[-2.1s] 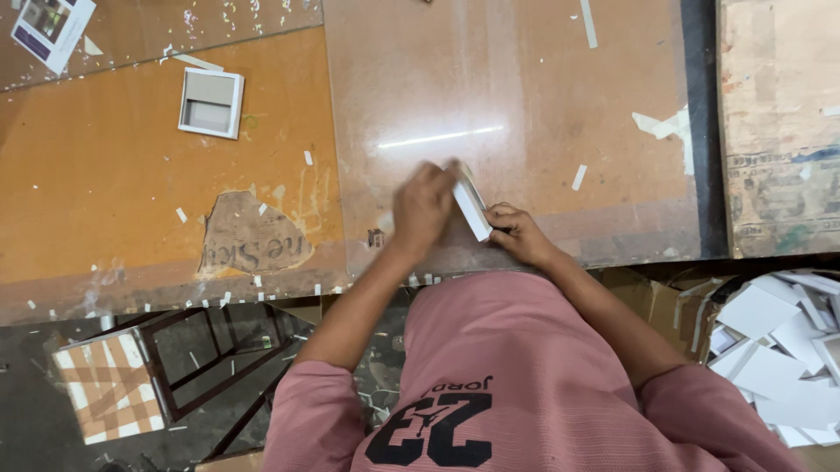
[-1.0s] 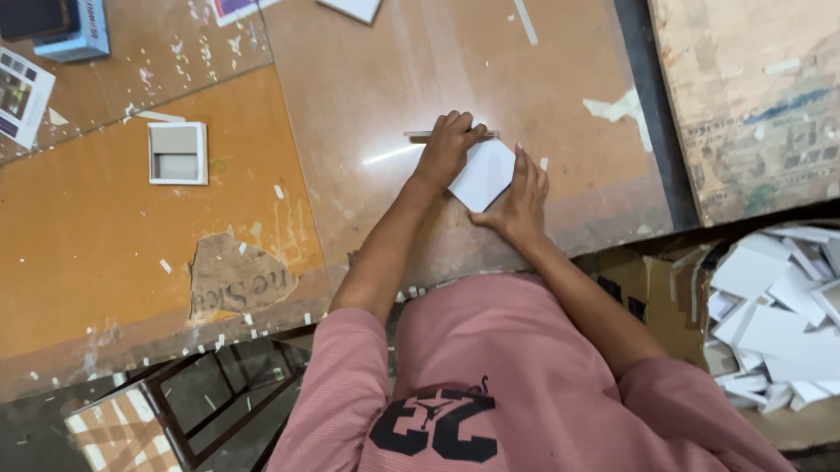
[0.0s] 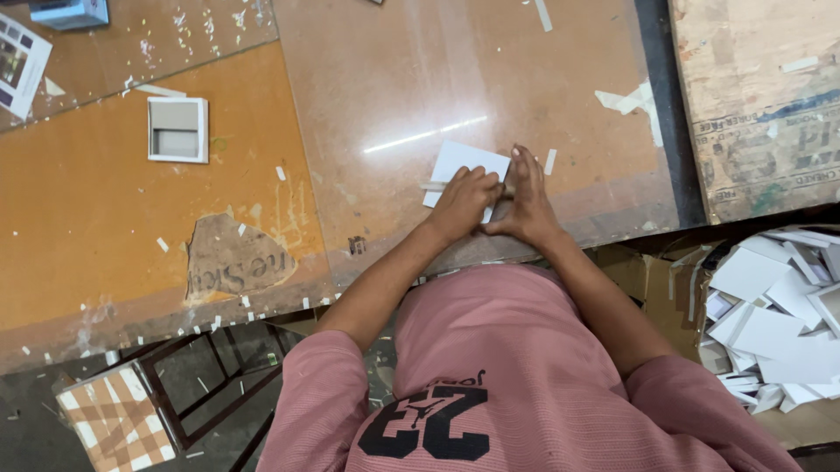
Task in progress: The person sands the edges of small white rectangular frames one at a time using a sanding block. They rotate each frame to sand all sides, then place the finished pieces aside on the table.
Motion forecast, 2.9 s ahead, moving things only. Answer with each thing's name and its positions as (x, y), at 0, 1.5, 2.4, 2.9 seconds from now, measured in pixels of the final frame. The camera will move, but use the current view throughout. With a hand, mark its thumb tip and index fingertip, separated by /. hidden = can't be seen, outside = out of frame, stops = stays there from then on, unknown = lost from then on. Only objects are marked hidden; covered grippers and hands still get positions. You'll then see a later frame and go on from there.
narrow sanding block: (457, 187) (487, 175) (460, 233) (459, 201)
left hand: (491, 204)/(498, 195) (495, 183)/(503, 171) (460, 231)/(467, 225) (482, 216)/(491, 208)
right hand: (480, 228)/(516, 149) (479, 229)/(516, 153) (483, 233)/(503, 161) (487, 234)/(511, 159)

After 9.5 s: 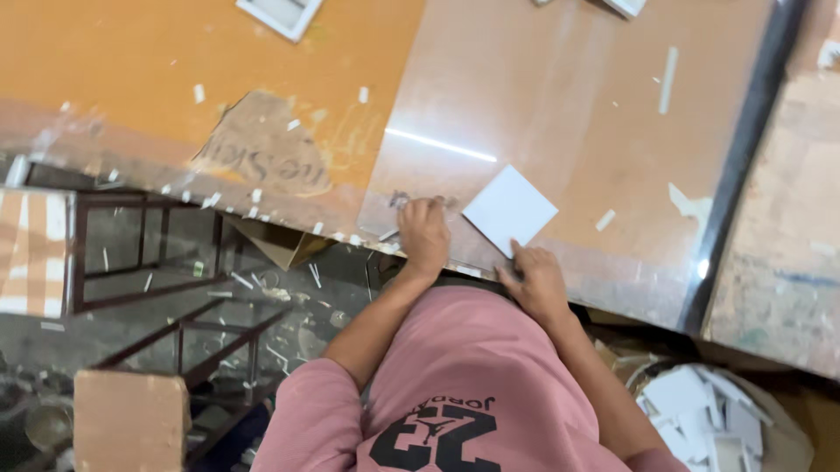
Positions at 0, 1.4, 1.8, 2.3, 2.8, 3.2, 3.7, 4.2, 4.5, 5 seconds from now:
small white square frame: (509, 210) (473, 222) (471, 212) (467, 207) (467, 209) (469, 217) (474, 221) (468, 210) (459, 199) (650, 382)
narrow sanding block: (417, 219) (412, 199) (434, 254) (460, 221) (446, 240) (407, 219) (458, 195) (435, 267) (431, 268) (435, 277)
left hand: (440, 215)/(443, 200) (435, 188)/(441, 179) (446, 255)/(461, 245) (482, 243)/(495, 223) (454, 263)/(469, 261) (414, 240)/(432, 239) (459, 203)/(476, 198) (447, 276)/(449, 270) (441, 282)/(444, 277) (437, 275)/(441, 266)
right hand: (500, 270)/(512, 244) (464, 269)/(483, 229) (469, 264)/(489, 229) (476, 253)/(516, 230) (484, 271)/(488, 214) (484, 269)/(494, 215) (482, 260)/(497, 217) (481, 257)/(497, 212) (434, 234)/(488, 181) (617, 371)/(671, 401)

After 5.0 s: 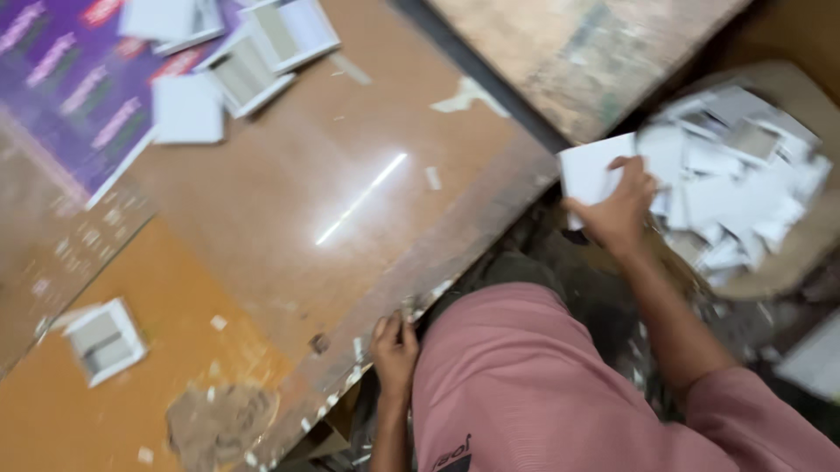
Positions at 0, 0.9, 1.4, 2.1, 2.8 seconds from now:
narrow sanding block: (408, 319) (383, 311) (347, 336) (320, 262) (303, 279)
small white square frame: (291, 30) (291, 30) (326, 156) (362, 273) (364, 277)
left hand: (406, 317)/(402, 309) (372, 298)/(368, 291) (325, 321)/(331, 312) (318, 262)/(308, 234) (312, 274)/(294, 258)
right hand: (573, 201)/(616, 168) (331, 121)/(316, 80) (348, 169)/(354, 167) (391, 283)/(372, 273) (395, 287)/(379, 278)

